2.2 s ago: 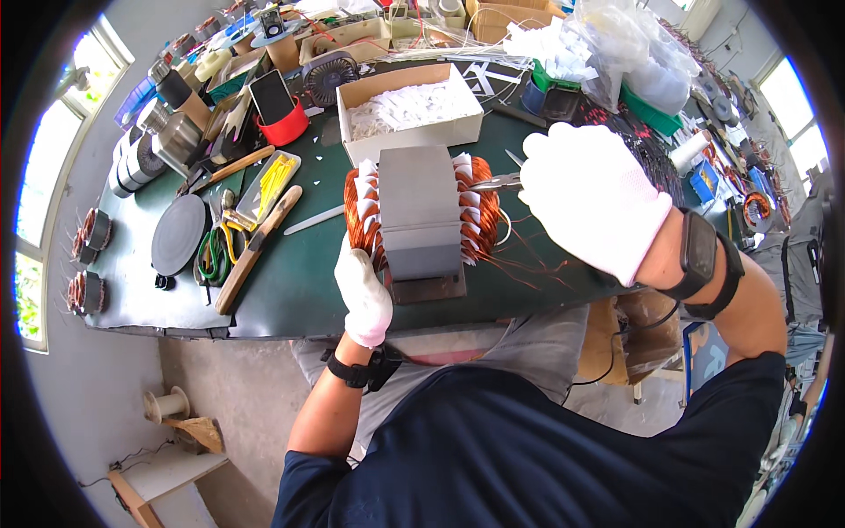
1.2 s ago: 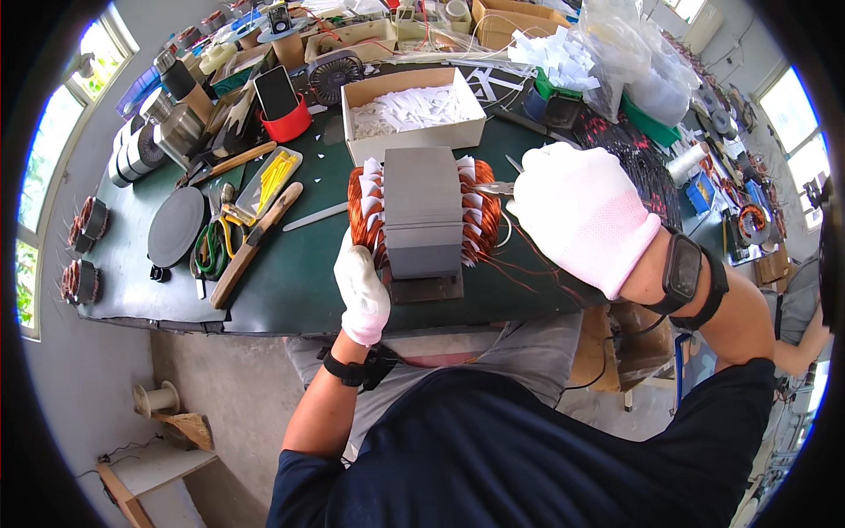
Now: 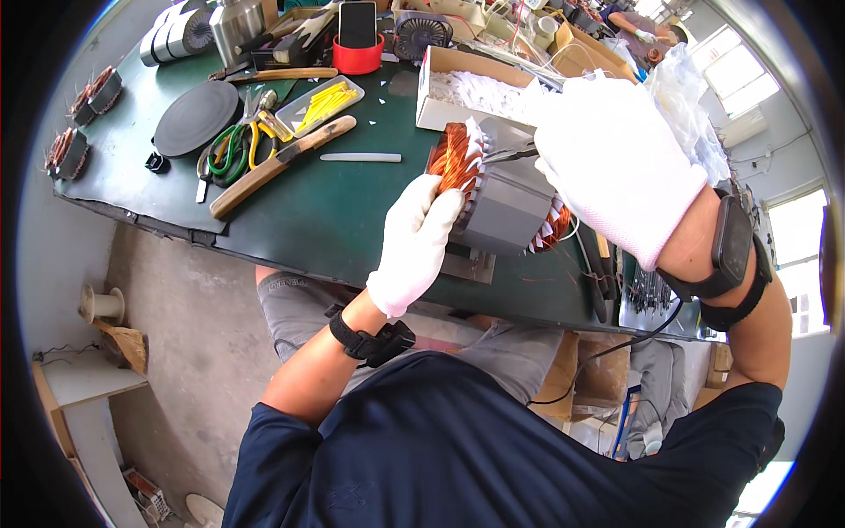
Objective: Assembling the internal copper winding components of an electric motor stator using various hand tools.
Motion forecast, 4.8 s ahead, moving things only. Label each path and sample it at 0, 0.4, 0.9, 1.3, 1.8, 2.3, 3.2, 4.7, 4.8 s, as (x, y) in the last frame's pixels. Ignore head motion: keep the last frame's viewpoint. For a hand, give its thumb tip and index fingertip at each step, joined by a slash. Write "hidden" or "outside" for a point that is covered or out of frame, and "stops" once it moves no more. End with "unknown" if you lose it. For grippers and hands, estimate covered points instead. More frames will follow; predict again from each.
grey motor stator with copper windings: (502, 191) (499, 189) (500, 189) (503, 194) (503, 192) (497, 184) (487, 183) stops
yellow-handled needle-nose pliers: (520, 154) (487, 151) (496, 153) (506, 150) (542, 146) (603, 188) (570, 188) (618, 224) (618, 228)
left hand: (453, 193)/(457, 192) (461, 200)/(459, 199) (457, 191)/(453, 203) (467, 159)/(454, 175) (458, 195)/(455, 191) (453, 163)/(454, 165) (440, 164)/(441, 152) (442, 187)/(446, 185) (438, 183)/(443, 173)
right hand: (559, 163)/(553, 140) (522, 140)/(509, 123) (527, 146)/(519, 125) (549, 149)/(543, 115) (568, 165)/(591, 147) (617, 220)/(636, 218) (589, 210)/(595, 201) (627, 248)/(647, 246) (624, 251)/(644, 248)

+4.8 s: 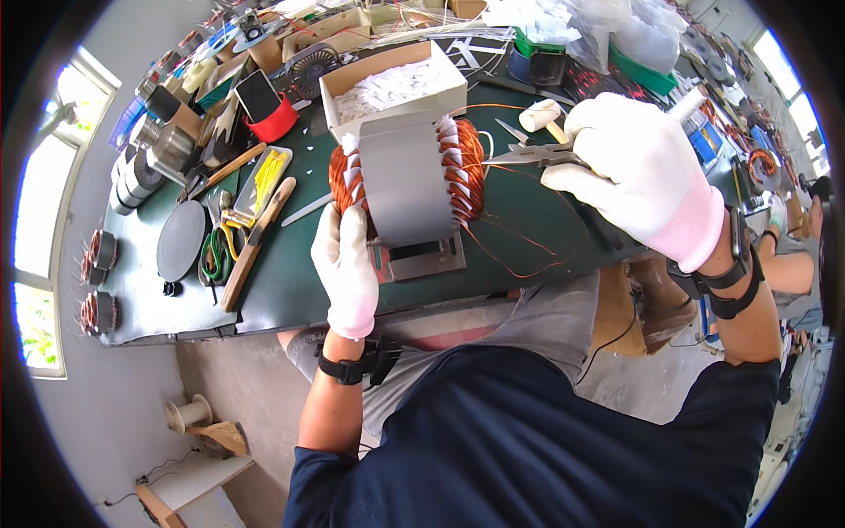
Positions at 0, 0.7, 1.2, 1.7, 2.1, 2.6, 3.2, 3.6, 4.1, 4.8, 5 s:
grey motor stator with copper windings: (405, 178) (418, 177) (424, 177) (405, 183) (415, 181) (419, 181) (427, 184) (422, 178) stops
yellow-handled needle-nose pliers: (539, 156) (553, 159) (546, 144) (383, 144) (379, 154) (378, 159) (375, 167) (444, 124) (458, 121) (365, 165) (367, 159)
left hand: (353, 209)/(363, 194) (361, 213)/(373, 206) (385, 235)/(375, 208) (376, 226)/(357, 204) (390, 226)/(376, 205) (388, 227)/(378, 213) (386, 232)/(376, 215) (372, 228)/(384, 214) (366, 225)/(368, 199) (387, 226)/(379, 206) (390, 224)/(382, 204)
right hand: (557, 179)/(587, 160) (567, 183)/(590, 166) (559, 168)/(580, 147) (411, 120)/(392, 101) (396, 129)/(378, 111) (396, 151)/(396, 119) (399, 164)/(406, 125) (475, 138)/(487, 108) (496, 134)/(508, 99) (383, 133)/(372, 123) (371, 129)/(358, 115)

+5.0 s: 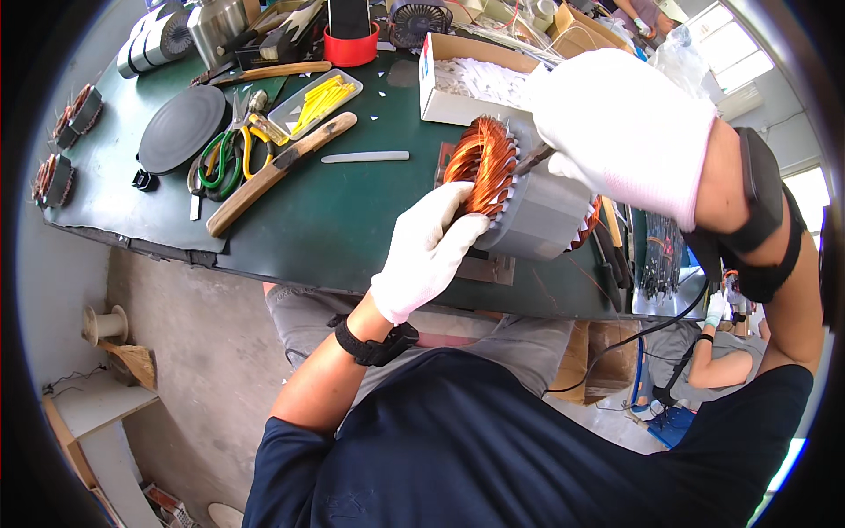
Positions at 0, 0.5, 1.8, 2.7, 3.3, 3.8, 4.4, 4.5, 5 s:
grey motor stator with copper windings: (526, 193) (522, 189) (513, 186) (495, 191) (475, 186) (480, 179) (419, 167) (431, 166) (475, 179)
yellow-handled needle-nose pliers: (535, 158) (533, 161) (613, 164) (575, 271) (574, 268) (569, 265) (560, 258) (563, 258) (580, 267)
left hand: (481, 220)/(475, 195) (476, 217)/(471, 195) (475, 184)/(476, 183) (459, 176)/(471, 179) (456, 183)/(461, 168) (462, 182)/(464, 169) (370, 170)/(379, 155) (398, 185)/(383, 154) (455, 215)/(453, 195)
right hand: (559, 137)/(551, 116) (564, 151)/(563, 135) (634, 195)/(638, 170) (567, 275)/(579, 282) (568, 273)/(579, 282) (564, 276)/(572, 282) (554, 271)/(561, 277) (556, 272)/(564, 277) (575, 275)/(582, 281)

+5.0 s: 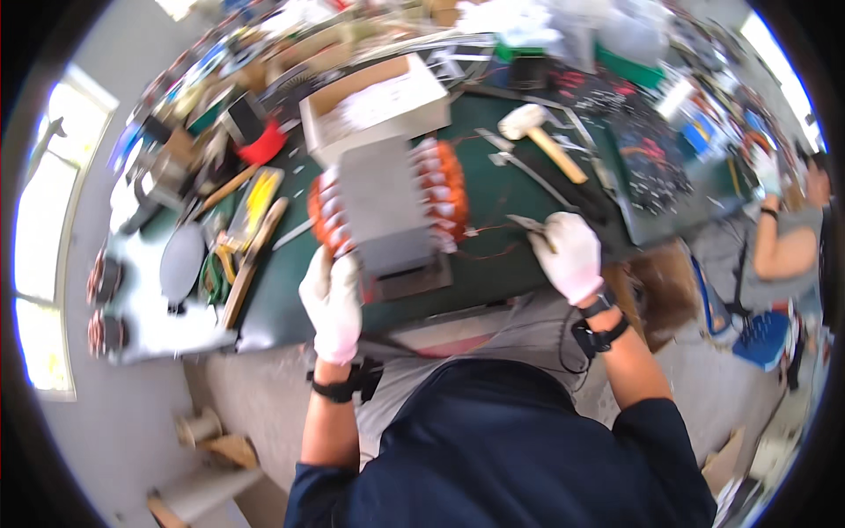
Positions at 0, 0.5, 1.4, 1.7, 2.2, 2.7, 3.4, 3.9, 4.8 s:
yellow-handled needle-nose pliers: (532, 226) (530, 226) (530, 226) (525, 225) (528, 231) (538, 233) (539, 229) (521, 163) (521, 163)
left hand: (347, 256)/(346, 238) (332, 257)/(348, 242) (354, 268)/(358, 245) (336, 262)/(344, 250) (320, 257)/(330, 255) (346, 265)/(342, 247) (352, 266)/(348, 243) (317, 300)/(309, 278) (337, 292)/(330, 285)
right hand: (535, 235)/(546, 238) (532, 234)/(544, 237) (533, 233)/(544, 236) (527, 231)/(540, 233) (529, 239)/(540, 240) (538, 238)/(548, 239) (538, 234)/(546, 233) (521, 236)/(529, 234) (504, 250)/(516, 249)

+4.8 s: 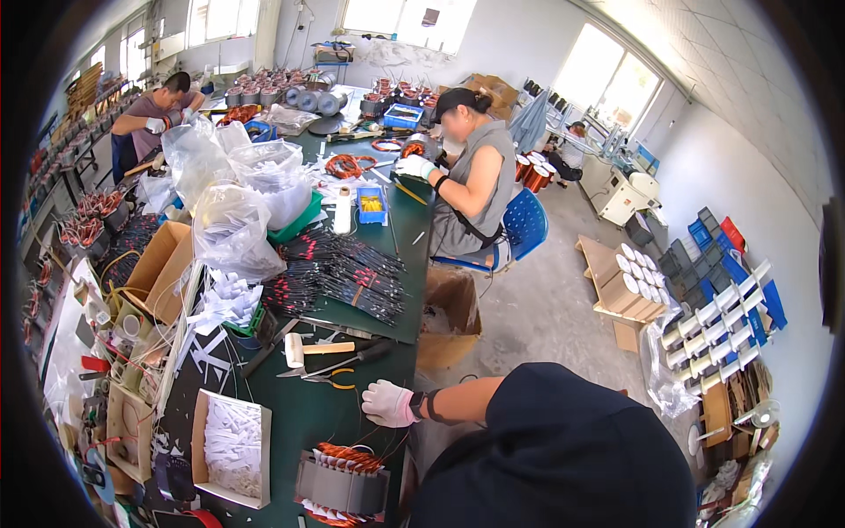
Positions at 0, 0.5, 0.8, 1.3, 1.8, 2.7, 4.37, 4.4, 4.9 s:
grey motor stator with copper windings: (342, 484) (342, 484) (342, 484) (344, 490) (348, 491) (345, 492) (334, 506) (331, 514) outside
left hand: outside outside outside outside outside outside outside/(349, 509) outside/(348, 512) outside
right hand: (370, 419)/(374, 411) (374, 422)/(378, 416) (379, 417)/(383, 411) (374, 421)/(378, 414) (372, 421)/(377, 413) (370, 416)/(374, 409) (347, 477)/(347, 475) (349, 489)/(347, 484) outside

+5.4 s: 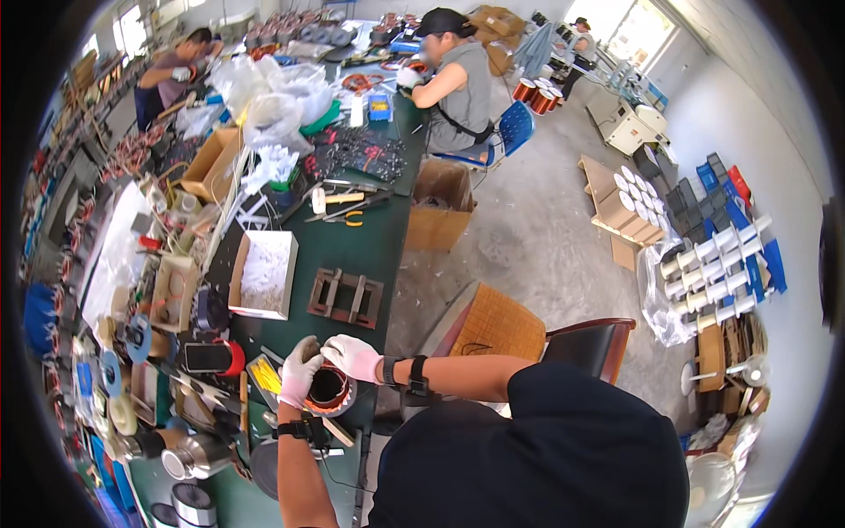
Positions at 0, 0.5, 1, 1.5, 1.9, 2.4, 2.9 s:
left hand: (322, 356)/(314, 338) (279, 393)/(295, 403) (313, 415)/(269, 384) (349, 380)/(334, 369) (329, 388)/(323, 389) (317, 380)/(315, 374) (339, 382)/(337, 383)
right hand: (323, 353)/(327, 351) (356, 403)/(356, 405) (368, 398)/(360, 399) (338, 398)/(334, 393) (330, 368)/(316, 357) (354, 394)/(342, 392) (362, 406)/(350, 401)

